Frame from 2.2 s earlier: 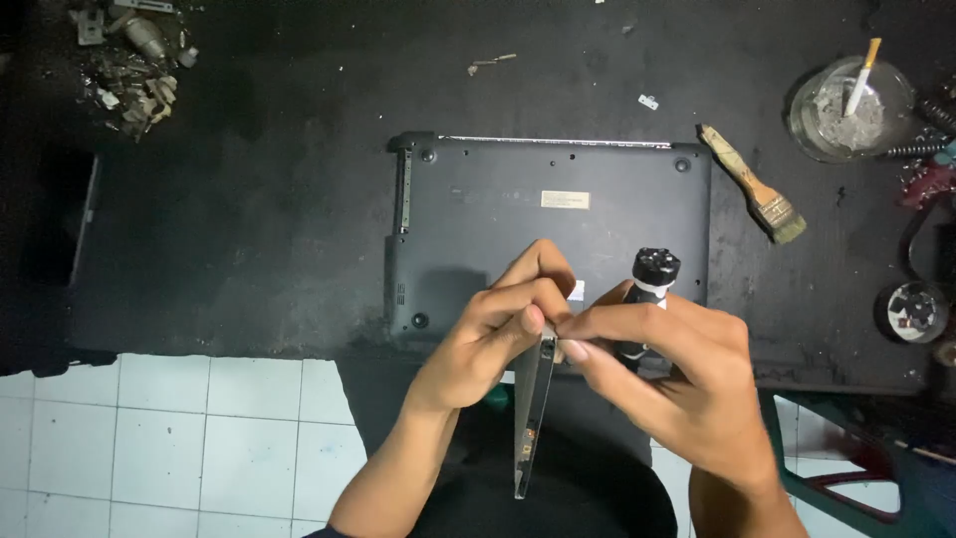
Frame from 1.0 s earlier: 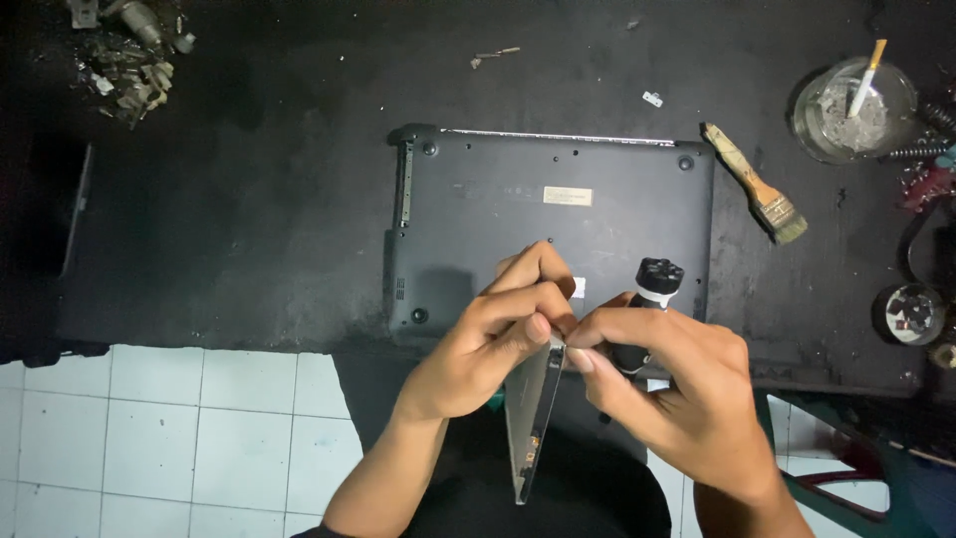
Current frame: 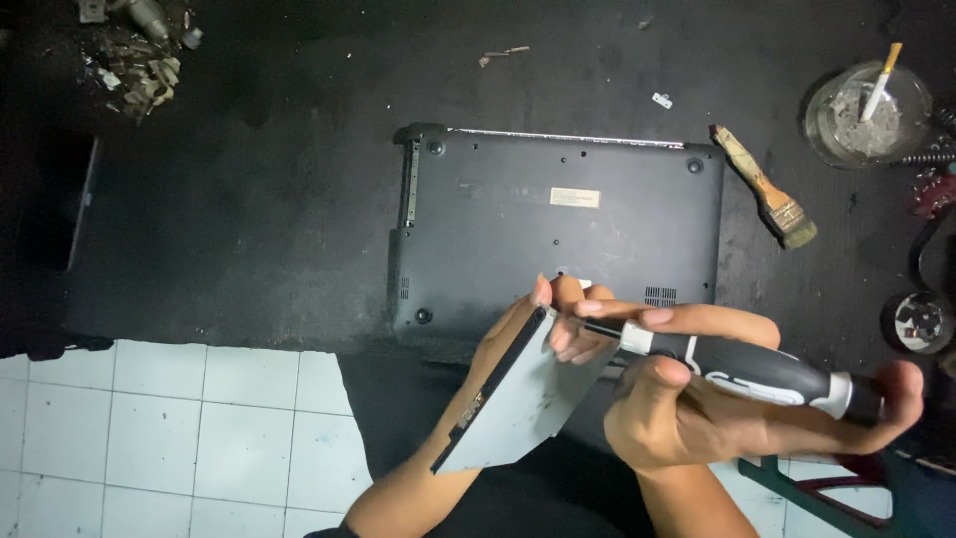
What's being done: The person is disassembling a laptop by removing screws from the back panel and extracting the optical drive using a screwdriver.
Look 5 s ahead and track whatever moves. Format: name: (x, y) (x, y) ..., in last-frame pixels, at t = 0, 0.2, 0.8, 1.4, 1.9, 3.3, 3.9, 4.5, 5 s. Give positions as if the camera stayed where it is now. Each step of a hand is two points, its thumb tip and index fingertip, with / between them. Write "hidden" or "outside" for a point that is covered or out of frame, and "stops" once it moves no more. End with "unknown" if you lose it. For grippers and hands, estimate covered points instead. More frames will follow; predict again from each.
silver optical drive: (523, 392) (523, 393) (528, 393) (527, 390) (548, 406) (555, 447) (479, 346) (660, 304) (572, 268)
black and white screwdriver: (732, 366) (733, 369) (734, 390) (692, 364) (698, 334) (686, 360) (633, 324) (753, 436) (700, 379)
left hand: (540, 282)/(559, 348) (542, 278)/(561, 349) (551, 281)/(564, 343) (527, 270)/(550, 324) (529, 290)/(556, 332) (557, 367)/(576, 388) (448, 221)/(465, 294) (386, 175)/(473, 91) (379, 179)/(482, 87)
right hand: (668, 359)/(904, 382) (670, 366)/(912, 379) (652, 359)/(722, 335) (610, 312)/(701, 302) (648, 318)/(701, 301) (665, 382)/(850, 325) (649, 286)/(619, 261) (734, 304)/(684, 292) (653, 298)/(624, 277)

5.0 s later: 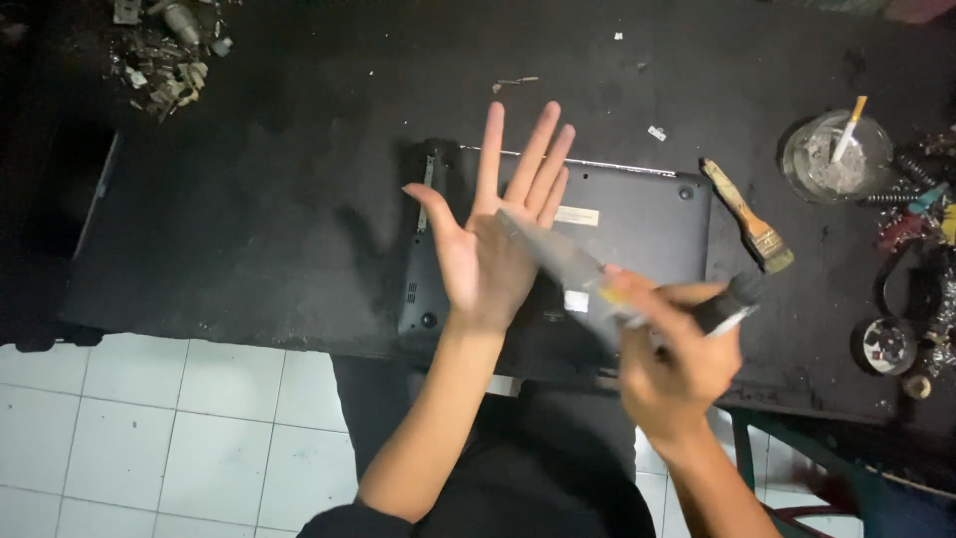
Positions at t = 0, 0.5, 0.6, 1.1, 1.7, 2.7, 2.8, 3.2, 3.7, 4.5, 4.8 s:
silver optical drive: (575, 272) (595, 307) (586, 307) (505, 240) (542, 269) (543, 266) (545, 260) (556, 269) (557, 282) (560, 289) (564, 293)
black and white screwdriver: (710, 317) (710, 262) (730, 264) (782, 270) (727, 254) stops
small metal bracket: (657, 133) (657, 133) (657, 133) (657, 133) hidden (660, 143) (666, 170) (644, 246) (570, 283) (571, 295) (579, 298)
left hand: (407, 179)/(502, 104) (560, 318)/(563, 255) (548, 314)/(547, 263) (517, 263)/(501, 237) (542, 282)/(544, 261) (545, 275)/(539, 253) (540, 273)/(534, 253) (563, 278)/(559, 259) (560, 284)/(559, 269) (580, 306)/(574, 290) (578, 306)/(572, 294)
right hand: (647, 303)/(624, 279) (637, 281)/(632, 261) (672, 275)/(628, 282) (723, 281)/(742, 232) (639, 125)/(669, 125) (672, 150)/(656, 136) (660, 175)/(653, 152) (630, 257)/(639, 224) (570, 285)/(572, 279) (586, 287)/(577, 295) (592, 294)/(588, 286)

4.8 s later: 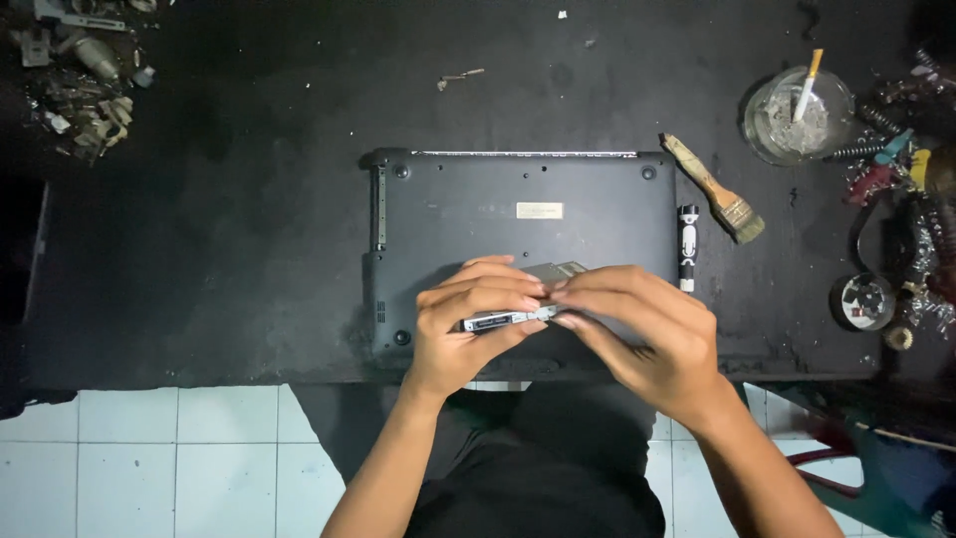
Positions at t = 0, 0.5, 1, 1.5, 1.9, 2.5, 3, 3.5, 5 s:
silver optical drive: (532, 308) (528, 306) (531, 303) (529, 302) (529, 285) (512, 227) (512, 230) (517, 238) (509, 237)
black and white screwdriver: (687, 253) (687, 253) (687, 253) (687, 253) (687, 253) (688, 248) (679, 163) (652, 42) (563, 92)
small metal bracket: (547, 312) (539, 313) (543, 310) (545, 307) (536, 288) (510, 171) (501, 162) (508, 172) (497, 170)
left hand: (548, 320)/(539, 308) (546, 322)/(539, 308) (547, 319)/(538, 304) (549, 314)/(544, 301) (545, 295)/(539, 284) (514, 173)/(505, 166) (501, 173)/(494, 167) (507, 182)/(497, 179) (487, 160)/(482, 137)
right hand: (560, 307)/(553, 301) (556, 308)/(548, 308) (556, 307)/(545, 304) (558, 304)/(549, 304) (599, 279)/(605, 248) (687, 257)/(715, 207) (689, 172)/(675, 113) (650, 12)/outside (554, 83)/(610, 29)

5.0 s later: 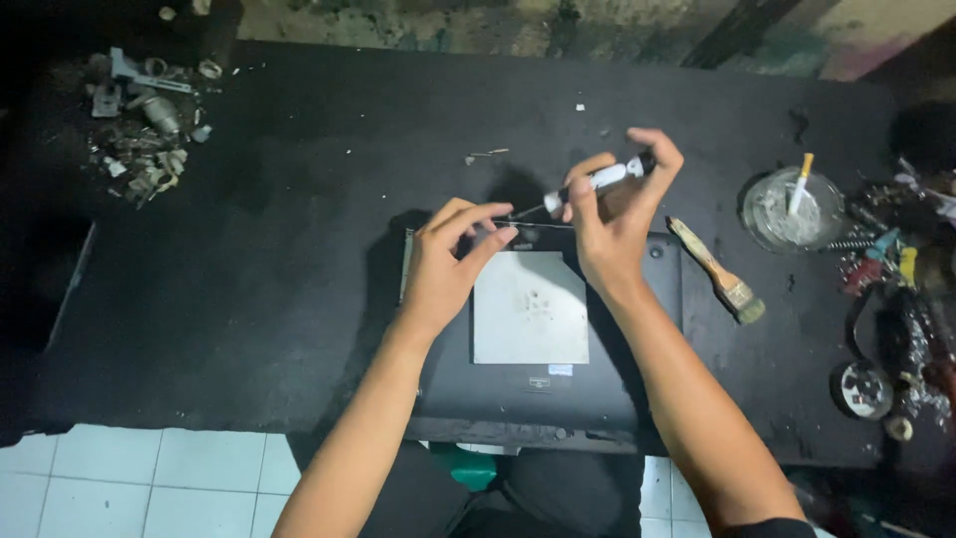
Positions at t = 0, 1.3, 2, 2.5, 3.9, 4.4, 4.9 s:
silver optical drive: (530, 306) (530, 306) (530, 306) (530, 306) (533, 328) (550, 373) (541, 400)
black and white screwdriver: (590, 184) (578, 217) (538, 201) (560, 182) (586, 177) stops
small metal bracket: (523, 245) (523, 245) (523, 245) (523, 245) (523, 258) (534, 316) (550, 402)
left hand: (515, 235)/(511, 214) (508, 233)/(505, 227) (483, 222)/(480, 217) (494, 226)/(472, 194) (525, 330)/(502, 274) (549, 388)/(548, 368) (540, 415)/(539, 391)
right hand: (580, 174)/(633, 134) (555, 216)/(621, 188) (517, 210)/(565, 180) (547, 184)/(562, 172) (528, 262)/(524, 246) (599, 365)/(606, 358) (573, 408)/(558, 401)

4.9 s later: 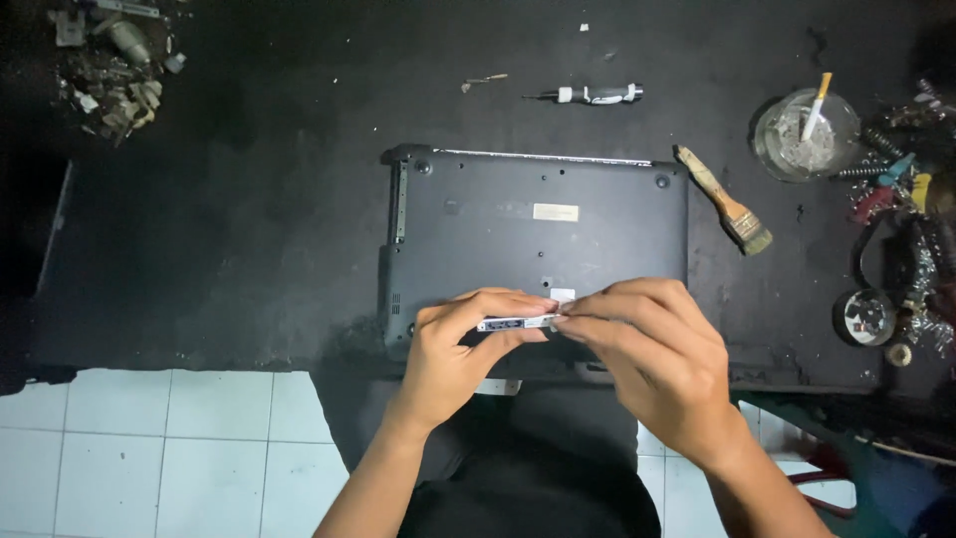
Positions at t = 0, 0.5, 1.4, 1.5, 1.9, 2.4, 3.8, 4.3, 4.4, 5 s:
black and white screwdriver: (589, 94) (589, 94) (589, 94) (589, 94) (589, 94) (589, 94) (709, 295) (668, 297) (661, 300) (607, 306)
small metal bracket: (554, 318) (549, 334) (552, 338) (552, 337) (550, 334) (548, 315) stops
left hand: (543, 336)/(542, 312) (548, 346)/(546, 324) (549, 353)/(545, 330) (549, 353)/(546, 328) (550, 347)/(543, 326) (543, 326)/(540, 308) (545, 328)/(543, 307) (542, 329)/(540, 304) (545, 315)/(541, 306) (542, 319)/(540, 303)
right hand: (577, 327)/(562, 319) (565, 341)/(574, 322) (569, 346)/(570, 335) (567, 346)/(570, 334) (565, 343)/(567, 330) (603, 115)/(620, 60) (662, 307)/(824, 273) (625, 308)/(768, 280) (614, 312)/(779, 273) (591, 332)/(660, 290)

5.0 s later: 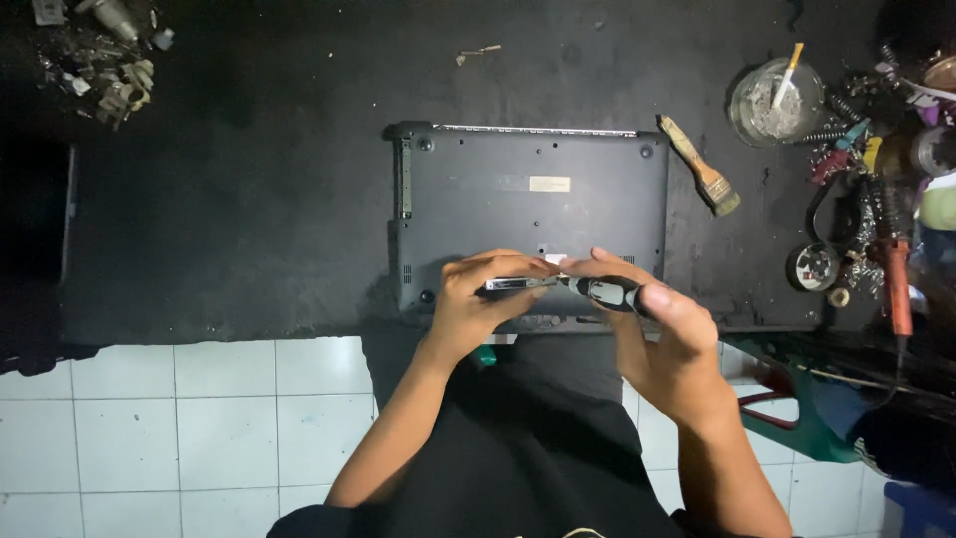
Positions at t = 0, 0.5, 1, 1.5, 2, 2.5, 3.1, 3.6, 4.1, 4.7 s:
silver optical drive: (538, 281) (536, 274) (541, 265) (555, 289) (560, 287) stops
black and white screwdriver: (609, 291) (599, 278) (606, 238) (625, 290) (639, 315) (656, 306) (646, 306) (652, 296) (644, 298) (642, 304)
small metal bracket: (550, 279) (548, 273) (549, 265) (562, 290) (567, 288) stops
left hand: (545, 286)/(543, 274) (545, 279)/(546, 265) (551, 272)/(544, 262) (563, 293)/(560, 282) (568, 291)/(569, 279) (566, 291)/(562, 280) (573, 295)/(573, 281) (569, 291)/(568, 274) (574, 293)/(576, 274) (567, 287)/(570, 274)
right hand: (591, 301)/(648, 275) (578, 295)/(655, 268) (588, 281)/(673, 249) (591, 308)/(650, 287) (603, 310)/(693, 285) (614, 305)/(709, 286) (598, 303)/(666, 285) (623, 298)/(677, 267) (612, 302)/(675, 275) (609, 299)/(660, 282)

